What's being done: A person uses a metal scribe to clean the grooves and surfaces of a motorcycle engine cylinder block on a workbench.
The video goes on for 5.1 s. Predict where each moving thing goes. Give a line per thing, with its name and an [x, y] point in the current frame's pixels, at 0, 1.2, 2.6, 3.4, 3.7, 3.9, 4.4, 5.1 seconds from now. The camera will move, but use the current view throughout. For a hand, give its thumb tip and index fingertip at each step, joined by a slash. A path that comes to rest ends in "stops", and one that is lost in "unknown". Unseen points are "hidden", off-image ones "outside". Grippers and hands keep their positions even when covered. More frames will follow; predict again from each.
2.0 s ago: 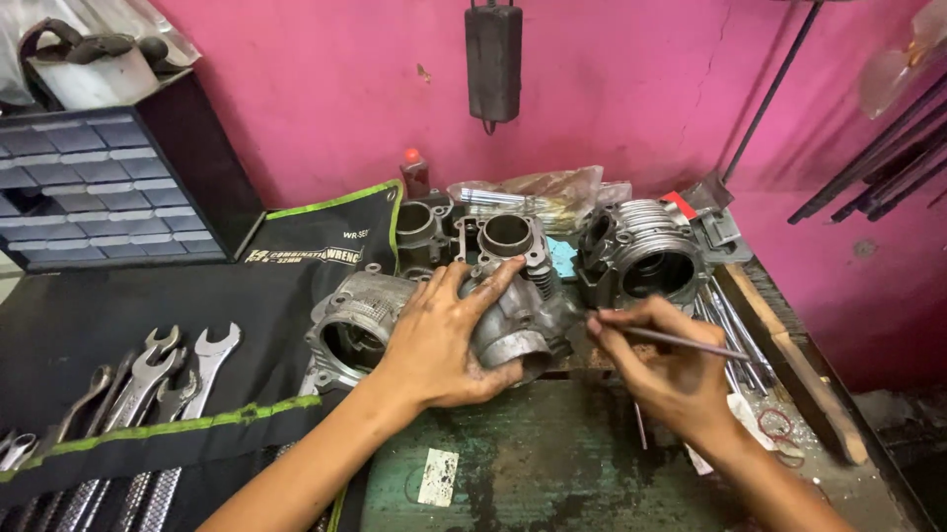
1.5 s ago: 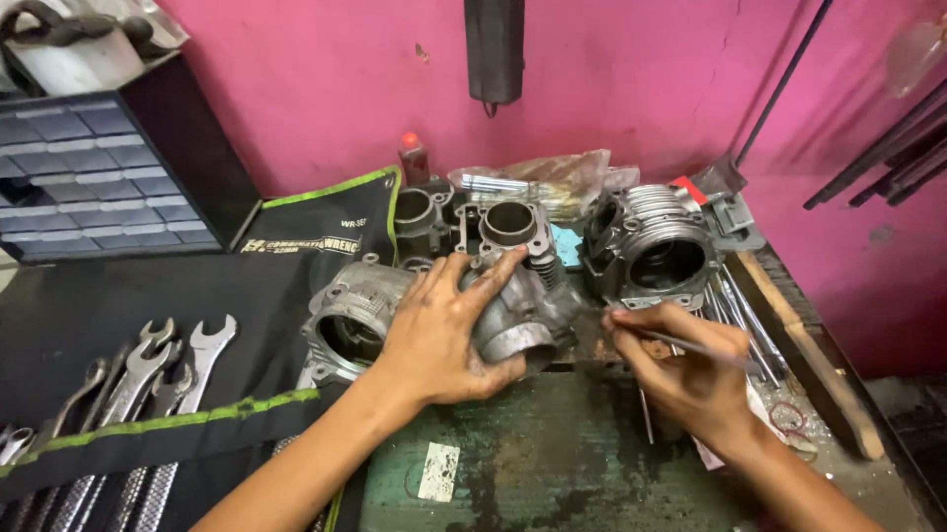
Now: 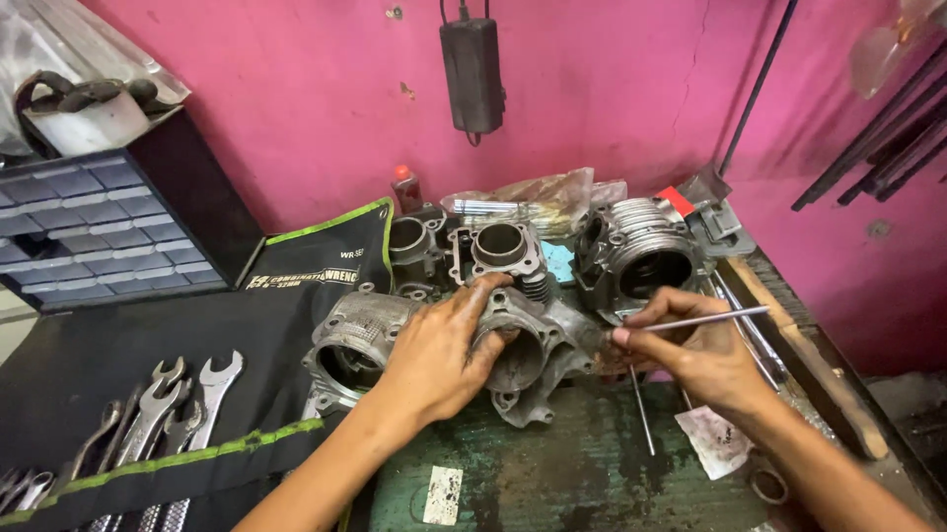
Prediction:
grey metal engine cylinder block with pipe fitting: [525, 355] [516, 355] [519, 363] [517, 371] [515, 369] [517, 369] [519, 374] [525, 376]
thin metal scribe: [688, 322] [673, 330] [676, 342] [701, 344] [716, 340] [707, 334] [694, 335] [694, 339]
left hand: [494, 343]/[504, 278] [518, 412]/[535, 309] [528, 406]/[499, 306] [518, 431]/[518, 322] [516, 430]/[512, 323] [516, 435]/[517, 324] [512, 428]/[523, 329] [501, 430]/[517, 344]
right hand: [621, 335]/[629, 324] [609, 344]/[625, 336] [604, 341]/[627, 344] [623, 337]/[634, 326] [630, 327]/[647, 326] [623, 333]/[638, 327] [615, 353]/[635, 348] [618, 369]/[635, 361]

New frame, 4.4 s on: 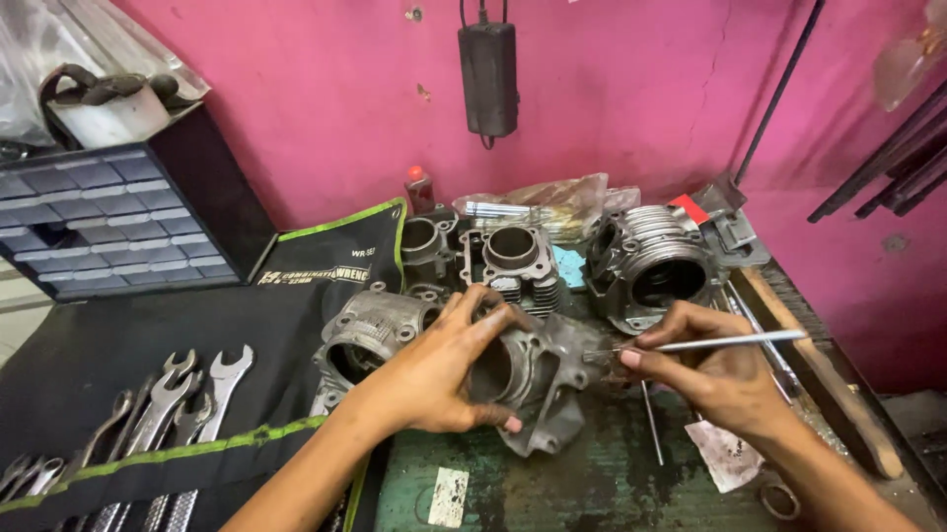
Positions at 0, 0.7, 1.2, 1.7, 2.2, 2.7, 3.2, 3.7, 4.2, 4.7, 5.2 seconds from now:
grey metal engine cylinder block with pipe fitting: [530, 377] [537, 379] [533, 366] [527, 365] [525, 367] [524, 366] [528, 365] [531, 364] [532, 360] stops
thin metal scribe: [707, 343] [708, 347] [706, 345] [694, 356] [698, 353] [702, 343] [702, 366] [714, 370] [704, 396] [696, 420] [705, 398]
left hand: [522, 431]/[535, 332] [510, 433]/[529, 346] [501, 418]/[515, 340] [501, 413]/[511, 308] [495, 418]/[510, 317] [494, 412]/[511, 314] [493, 415]/[513, 309] [504, 413]/[516, 312] [509, 413]/[519, 314] [509, 412]/[521, 313] [508, 404]/[526, 315]
right hand: [626, 358]/[647, 354] [630, 374]/[647, 367] [630, 353]/[642, 341] [608, 365]/[625, 369] [616, 376]/[637, 376] [626, 365]/[644, 356] [614, 387]/[631, 382] [621, 380]/[634, 372] [610, 389]/[634, 387] [608, 403]/[618, 395] [613, 392]/[625, 384]

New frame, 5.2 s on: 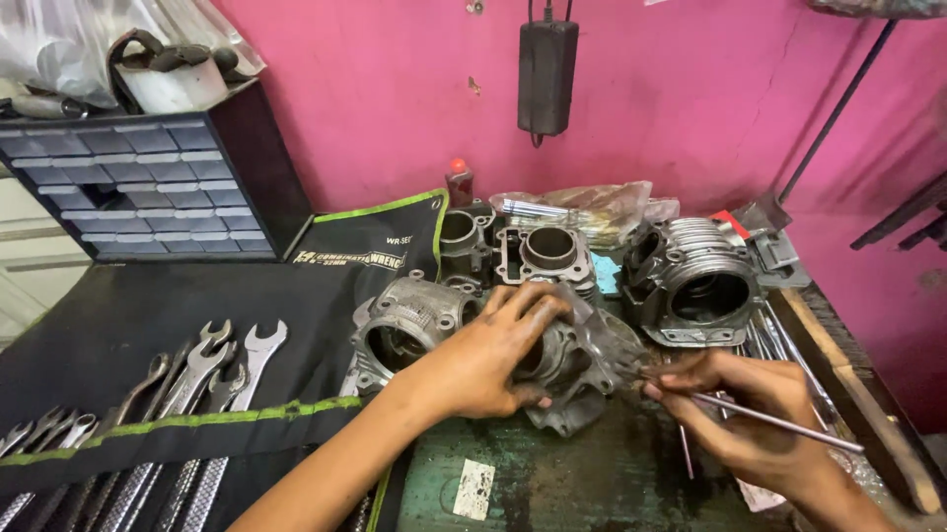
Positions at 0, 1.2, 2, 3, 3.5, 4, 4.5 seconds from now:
grey metal engine cylinder block with pipe fitting: [571, 358] [587, 355] [564, 348] [553, 337] [559, 336] [568, 344] [571, 354]
thin metal scribe: [752, 414] [762, 348] [740, 363] [710, 400] [699, 382] [711, 367] [721, 345]
left hand: [541, 402]/[567, 315] [569, 421]/[548, 302] [579, 387]/[555, 282] [585, 363]/[538, 285] [579, 360]/[566, 303] [532, 457]/[568, 306] [547, 416]/[556, 301]
right hand: [653, 400]/[667, 393] [690, 338]/[690, 313] [667, 356]/[685, 357] [647, 386]/[652, 372] [643, 372]/[647, 362] [639, 363]/[648, 355] [643, 332]/[655, 330]

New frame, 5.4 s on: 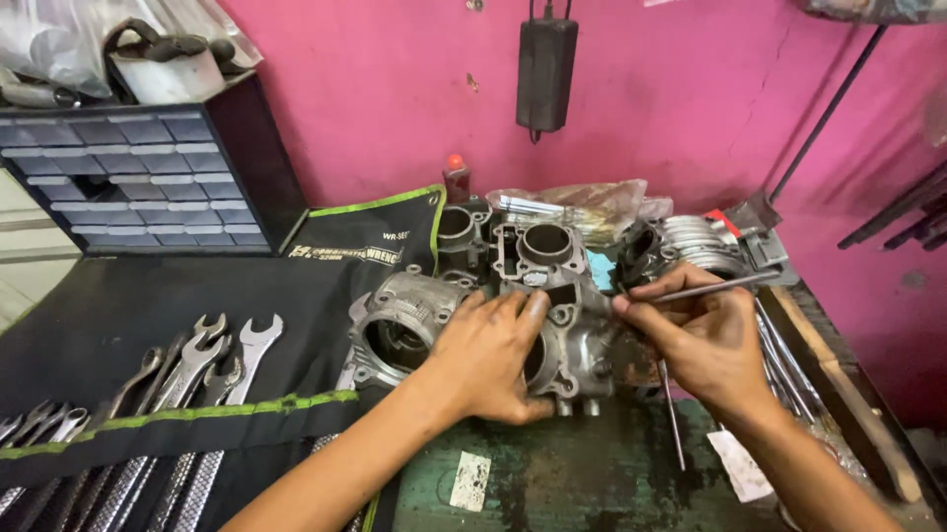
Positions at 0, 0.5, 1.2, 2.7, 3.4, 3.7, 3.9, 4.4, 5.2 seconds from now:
thin metal scribe: [695, 291] [698, 303] [682, 320] [681, 370] [690, 350] [690, 347] [686, 349] [689, 348] [679, 355]
right hand: [620, 303]/[632, 290] [625, 308]/[637, 295] [617, 330]/[627, 318] [613, 371]/[619, 365] [609, 346]/[624, 343] [605, 346]/[619, 342] [606, 357]/[622, 352] [595, 339]/[620, 342] [589, 351]/[603, 348]

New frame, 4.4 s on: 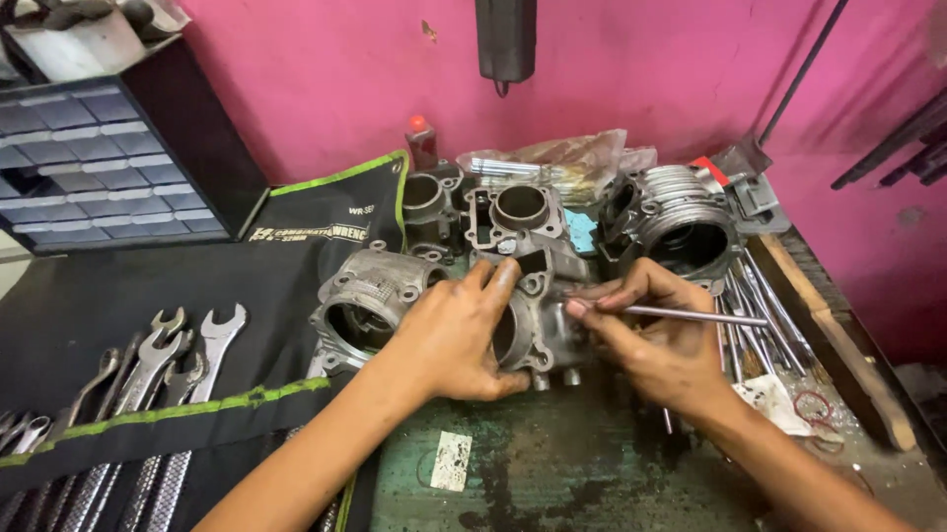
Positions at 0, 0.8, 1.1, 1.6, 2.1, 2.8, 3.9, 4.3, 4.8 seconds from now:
grey metal engine cylinder block with pipe fitting: [539, 316] [538, 314] [539, 315] [536, 319] [532, 347] [551, 315] [550, 326] stops
thin metal scribe: [669, 313] [658, 322] [668, 313] [680, 292] [664, 304] [699, 262] [681, 335] [683, 336] [686, 347]
left hand: [523, 386]/[511, 269] [523, 397]/[516, 274] [519, 326]/[528, 282] [534, 317]/[538, 297] [532, 383]/[518, 190] [554, 372]/[524, 254] [537, 362]/[536, 285] [557, 393]/[536, 285] [532, 402]/[514, 281]
right hand: [569, 309]/[596, 311] [563, 324]/[577, 319] [581, 313]/[590, 296] [594, 316]/[602, 302] [582, 343]/[596, 329] [617, 294]/[622, 287] [612, 352]/[620, 340] [620, 335]/[627, 331] [614, 342]/[621, 336]

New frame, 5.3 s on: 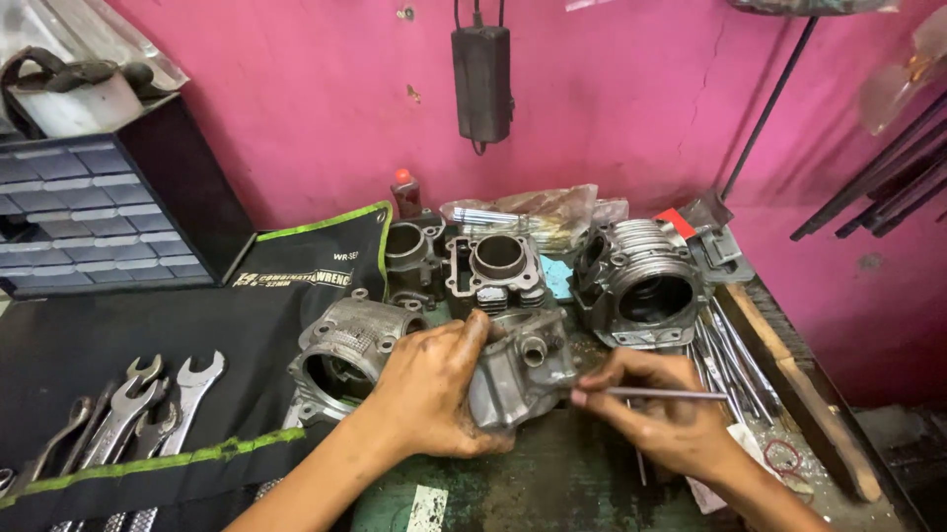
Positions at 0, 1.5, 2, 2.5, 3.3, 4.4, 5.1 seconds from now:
thin metal scribe: [645, 392] [658, 405] [587, 454] [599, 443] [653, 288] [656, 326] [635, 330]
right hand: [574, 401]/[588, 396] [612, 403]/[609, 377] [561, 445]/[560, 422] [567, 447]/[562, 413] [617, 290]/[638, 292] [611, 336]/[637, 338] [590, 349]/[601, 343]

